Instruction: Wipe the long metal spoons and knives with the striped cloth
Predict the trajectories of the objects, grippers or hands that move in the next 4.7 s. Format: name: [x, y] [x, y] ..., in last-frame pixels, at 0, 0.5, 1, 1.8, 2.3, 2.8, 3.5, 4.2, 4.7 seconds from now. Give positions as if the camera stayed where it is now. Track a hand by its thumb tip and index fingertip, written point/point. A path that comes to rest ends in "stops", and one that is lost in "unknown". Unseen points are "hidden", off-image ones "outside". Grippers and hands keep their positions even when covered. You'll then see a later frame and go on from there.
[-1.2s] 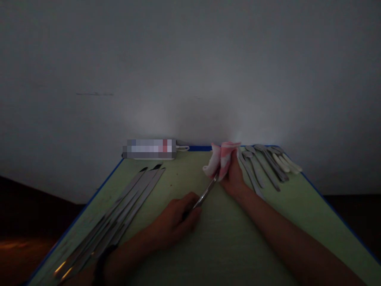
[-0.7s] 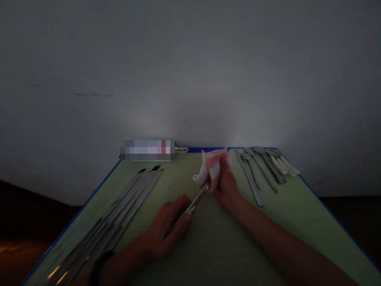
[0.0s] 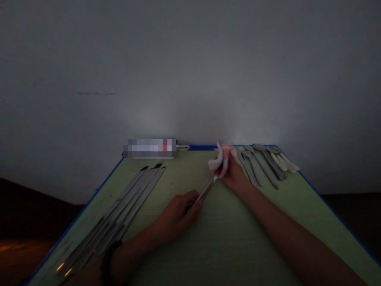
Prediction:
metal table knife: [212, 182] [204, 174] [206, 175] [209, 177] [211, 183] [210, 187] [207, 185] [208, 183] [206, 182]
pink and white striped cloth: [222, 160] [211, 154] [210, 152] [219, 162] [218, 162] [211, 163] [210, 161] stops
left hand: [203, 202]/[197, 214] [196, 189]/[193, 204] [201, 197]/[197, 208] [201, 197]/[196, 207] [204, 205]/[199, 215] [204, 205]/[197, 215] [202, 200]/[197, 210] stops
right hand: [228, 150]/[222, 152] [219, 160]/[219, 156] [228, 154]/[222, 153] [230, 155]/[227, 154] [222, 157]/[220, 156] [216, 160]/[215, 156] [215, 161]/[213, 154] [216, 161]/[213, 153] [215, 157]/[210, 154]

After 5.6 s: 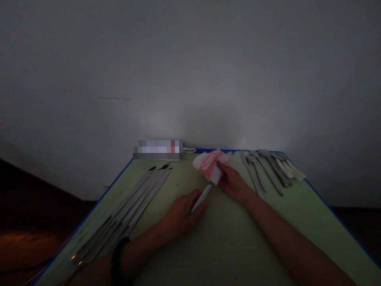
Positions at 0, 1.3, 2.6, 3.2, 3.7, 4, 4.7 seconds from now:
metal table knife: [210, 186] [211, 187] [206, 181] [216, 183] [210, 187] [221, 184] [217, 186]
pink and white striped cloth: [211, 164] [212, 165] [210, 159] [220, 161] [210, 168] [226, 160] [221, 163]
left hand: [206, 202]/[203, 208] [206, 206]/[202, 213] [204, 199]/[200, 207] [206, 209]/[203, 214] [209, 206]/[202, 215] [210, 214]/[204, 222] [208, 208]/[201, 219]
right hand: [218, 162]/[213, 159] [223, 158]/[213, 157] [217, 162]/[214, 163] [226, 158]/[221, 157] [219, 162]/[210, 169] [237, 155]/[228, 157] [233, 159]/[221, 170]

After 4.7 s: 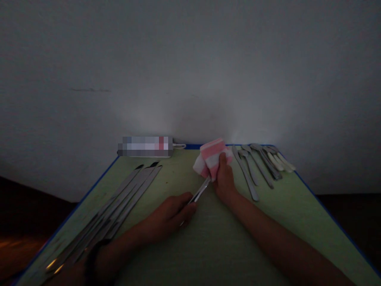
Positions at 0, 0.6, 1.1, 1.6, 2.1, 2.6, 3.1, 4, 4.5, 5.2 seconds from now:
metal table knife: [207, 182] [213, 180] [202, 177] [199, 177] [204, 180] [209, 182] [200, 177] stops
pink and white striped cloth: [212, 159] [221, 154] [194, 170] [205, 164] [214, 159] [215, 158] [200, 166] stops
left hand: [197, 205]/[191, 217] [197, 211]/[192, 224] [194, 196]/[190, 207] [194, 197]/[199, 193] [194, 203]/[200, 184] [197, 213]/[195, 211] [193, 201]/[187, 212] [196, 202]/[193, 214] [196, 202]/[194, 208] [198, 206]/[196, 210]
right hand: [223, 154]/[212, 166] [231, 149]/[222, 152] [204, 163]/[200, 181] unknown

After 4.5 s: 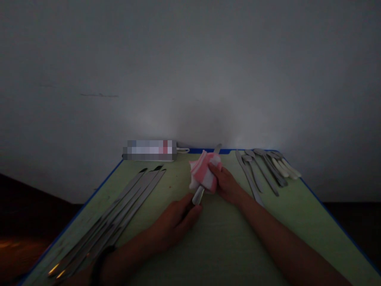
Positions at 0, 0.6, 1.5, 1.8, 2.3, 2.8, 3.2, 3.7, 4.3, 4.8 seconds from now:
pink and white striped cloth: [205, 171] [205, 172] [206, 170] [205, 170] [207, 169] [207, 169] [207, 171] [205, 172] [212, 165] [213, 164]
left hand: [200, 208]/[198, 215] [202, 213]/[200, 216] [202, 213]/[201, 216] [202, 213]/[200, 217] [199, 214]/[197, 218] [203, 217]/[200, 220] [203, 218]/[199, 222] [200, 217]/[197, 220] [198, 204]/[204, 207] [192, 203]/[204, 190]
right hand: [210, 164]/[204, 169] [215, 160]/[207, 166] [211, 163]/[207, 166] [214, 160]/[206, 165] [213, 163]/[208, 164] [215, 165]/[210, 165] [215, 172]/[211, 167] [213, 172]/[210, 168] [225, 156]/[212, 157] [228, 155]/[215, 154]

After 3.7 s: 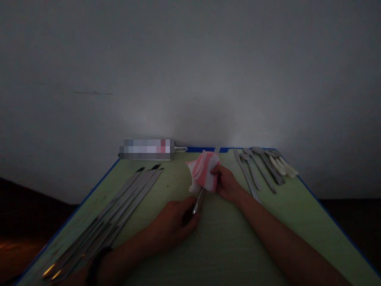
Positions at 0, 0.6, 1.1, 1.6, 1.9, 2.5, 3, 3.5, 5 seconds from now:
pink and white striped cloth: [203, 171] [210, 164] [210, 162] [209, 163] [208, 164] [206, 166] [198, 174] [197, 171] [201, 159]
left hand: [198, 216]/[195, 219] [196, 203]/[201, 206] [190, 202]/[201, 189] [194, 207]/[201, 199] [197, 207]/[196, 191] [199, 210]/[198, 213] [199, 211]/[193, 222] [193, 193]/[194, 205] [200, 211]/[188, 220]
right hand: [211, 171]/[208, 167] [223, 155]/[210, 155] [225, 153]/[212, 152] [221, 155]/[210, 155] [219, 155]/[207, 155] [214, 158]/[206, 159] [202, 170]/[198, 173] [206, 173]/[206, 172] [210, 164]/[212, 159]

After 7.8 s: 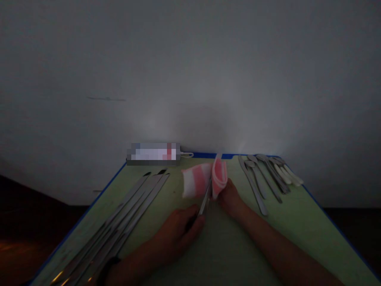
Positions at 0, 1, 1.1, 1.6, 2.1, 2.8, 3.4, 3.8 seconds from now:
pink and white striped cloth: [205, 178] [198, 186] [198, 186] [201, 179] [206, 182] [205, 181] [204, 180] [219, 170]
left hand: [205, 219]/[199, 231] [206, 219]/[199, 229] [205, 217]/[199, 227] [200, 201]/[202, 204] [205, 205]/[204, 205] [205, 213]/[210, 218] [207, 220]/[202, 224] [203, 212]/[202, 221]
right hand: [214, 176]/[206, 183] [207, 177]/[202, 187] [208, 177]/[203, 188] [212, 177]/[205, 182] [214, 179]/[210, 186] [213, 177]/[208, 181] [214, 176]/[208, 177] [227, 162]/[219, 162]

